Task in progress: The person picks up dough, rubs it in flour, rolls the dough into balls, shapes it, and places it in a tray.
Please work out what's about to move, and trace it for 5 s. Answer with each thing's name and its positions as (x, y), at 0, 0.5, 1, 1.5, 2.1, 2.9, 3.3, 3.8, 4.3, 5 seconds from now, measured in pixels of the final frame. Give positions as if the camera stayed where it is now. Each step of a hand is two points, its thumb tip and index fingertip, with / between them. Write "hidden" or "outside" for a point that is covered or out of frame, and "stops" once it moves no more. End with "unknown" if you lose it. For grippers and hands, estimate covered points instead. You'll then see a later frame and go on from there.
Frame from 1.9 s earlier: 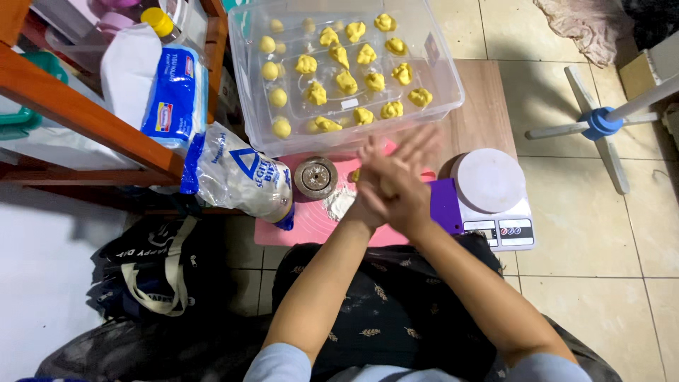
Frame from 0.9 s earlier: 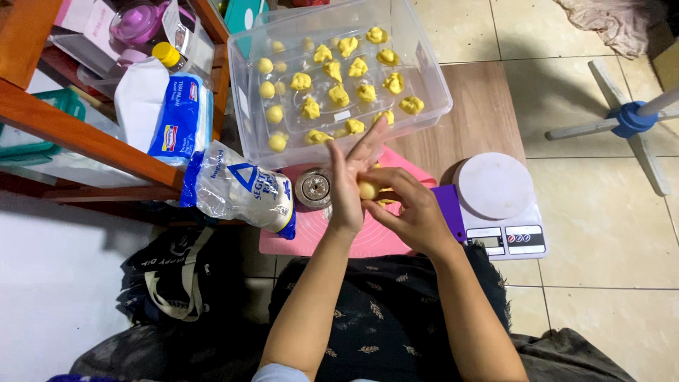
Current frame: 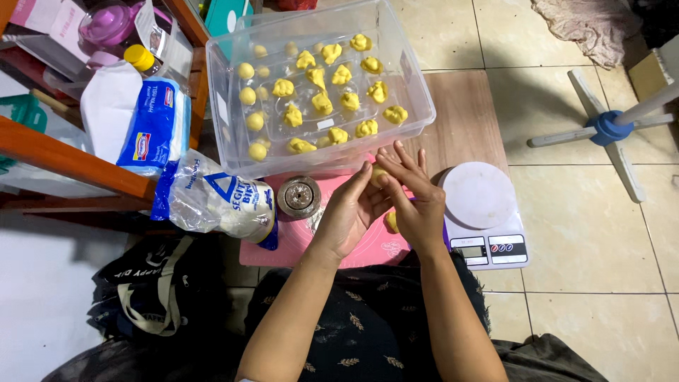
yellow dough ball: (379, 176) (378, 165) (378, 169) (376, 170) (373, 163) (366, 170) (324, 216) (325, 202) (326, 185) (271, 66)
left hand: (367, 164)/(388, 160) (371, 161)/(381, 147) (369, 153)/(387, 151) (369, 158)/(382, 146) (356, 157)/(376, 138) (339, 178)/(350, 142) (215, 159)/(245, 126) (213, 152)/(249, 124) (166, 179)/(184, 147) (195, 163)/(213, 138)
right hand: (379, 177)/(378, 157) (407, 166)/(414, 125) (384, 165)/(384, 151) (396, 162)/(401, 152) (390, 165)/(386, 157) (378, 175)/(381, 155) (330, 211)/(327, 202) (331, 217)/(331, 214) (342, 183)/(342, 174) (282, 63)/(278, 57)

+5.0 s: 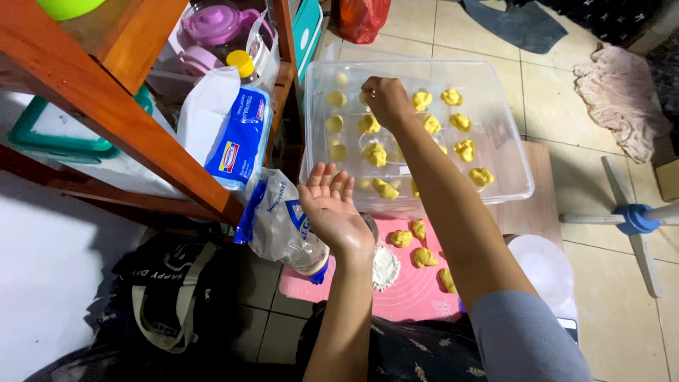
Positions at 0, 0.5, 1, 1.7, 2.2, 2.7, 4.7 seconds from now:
yellow dough piece: (369, 124) (370, 125) (391, 104) hidden hidden hidden hidden
left hand: (298, 188)/(321, 166) (307, 185)/(330, 166) (330, 176)/(354, 156) (383, 185)/(437, 166) (441, 200)/(447, 180) (437, 200)/(477, 199) (425, 200)/(466, 195)
right hand: (369, 96)/(365, 88) (363, 109)/(358, 109) (387, 107)/(390, 80) (430, 221)/(424, 203) (400, 256)/(397, 237) (392, 266)/(395, 255) (409, 260)/(414, 247)

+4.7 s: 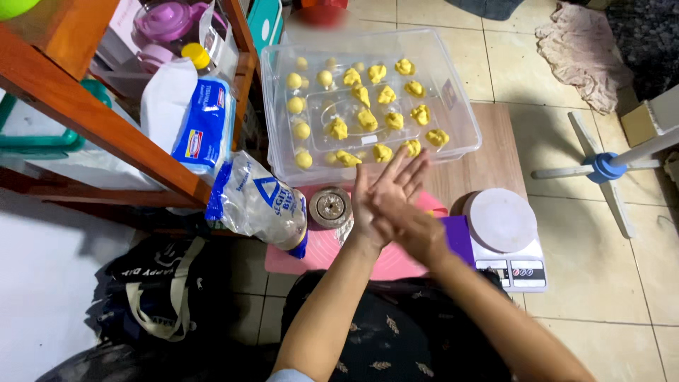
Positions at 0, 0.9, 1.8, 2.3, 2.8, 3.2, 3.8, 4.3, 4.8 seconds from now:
yellow dough piece: hidden hidden (388, 215) (403, 197) (396, 202) (409, 196) (406, 194) (389, 216) (402, 197)
left hand: (375, 155)/(413, 146) (360, 159)/(413, 144) (366, 163)/(414, 141) (365, 161)/(420, 144) (354, 159)/(405, 140) (365, 162)/(415, 142) (367, 169)/(415, 146) (364, 158)/(413, 140) (363, 161)/(418, 145)
right hand: (372, 215)/(373, 202) (368, 214)/(372, 195) (370, 216)/(383, 188) (374, 195)/(389, 167) (380, 206)/(393, 184) (378, 194)/(397, 170) (381, 195)/(387, 178) (371, 225)/(382, 197) (373, 192)/(386, 166)

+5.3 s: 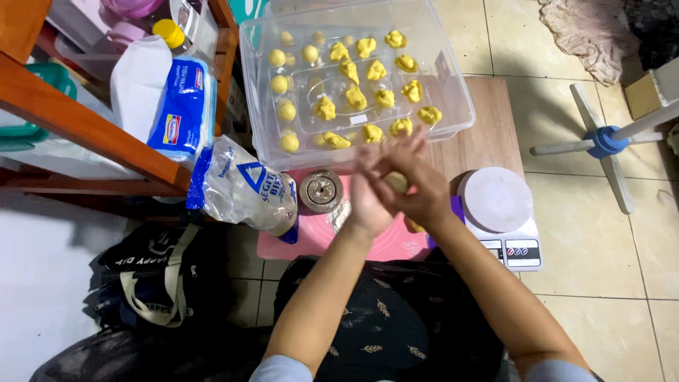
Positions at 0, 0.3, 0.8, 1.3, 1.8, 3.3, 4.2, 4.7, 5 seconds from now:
yellow dough piece: (396, 183) (388, 196) (385, 192) (393, 184) (382, 197) (415, 162) (406, 164) stops
left hand: (344, 143)/(393, 121) (349, 143)/(395, 120) (362, 147)/(403, 123) (361, 139)/(409, 130) (349, 145)/(406, 124) (410, 162)/(415, 154) (399, 159)/(407, 144) stops
right hand: (372, 184)/(380, 153) (364, 197)/(373, 170) (366, 182)/(380, 154) (370, 189)/(381, 162) (358, 199)/(370, 162) (413, 171)/(420, 159) (408, 171)/(419, 159) (436, 176)/(435, 154) (402, 173)/(419, 157)

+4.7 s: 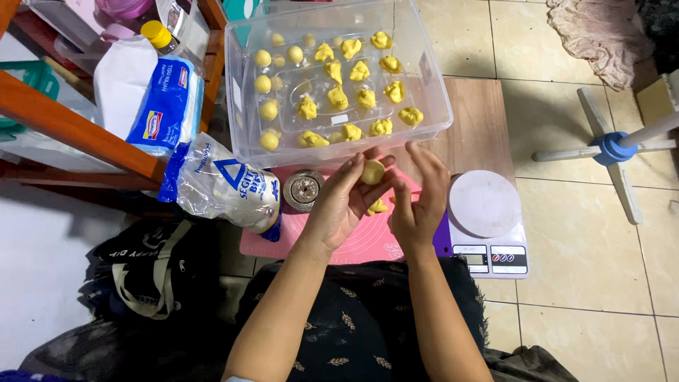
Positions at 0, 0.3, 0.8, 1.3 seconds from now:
right hand: (397, 177)/(399, 155) (369, 175)/(385, 158) (371, 174)/(376, 168) (368, 175)/(382, 163)

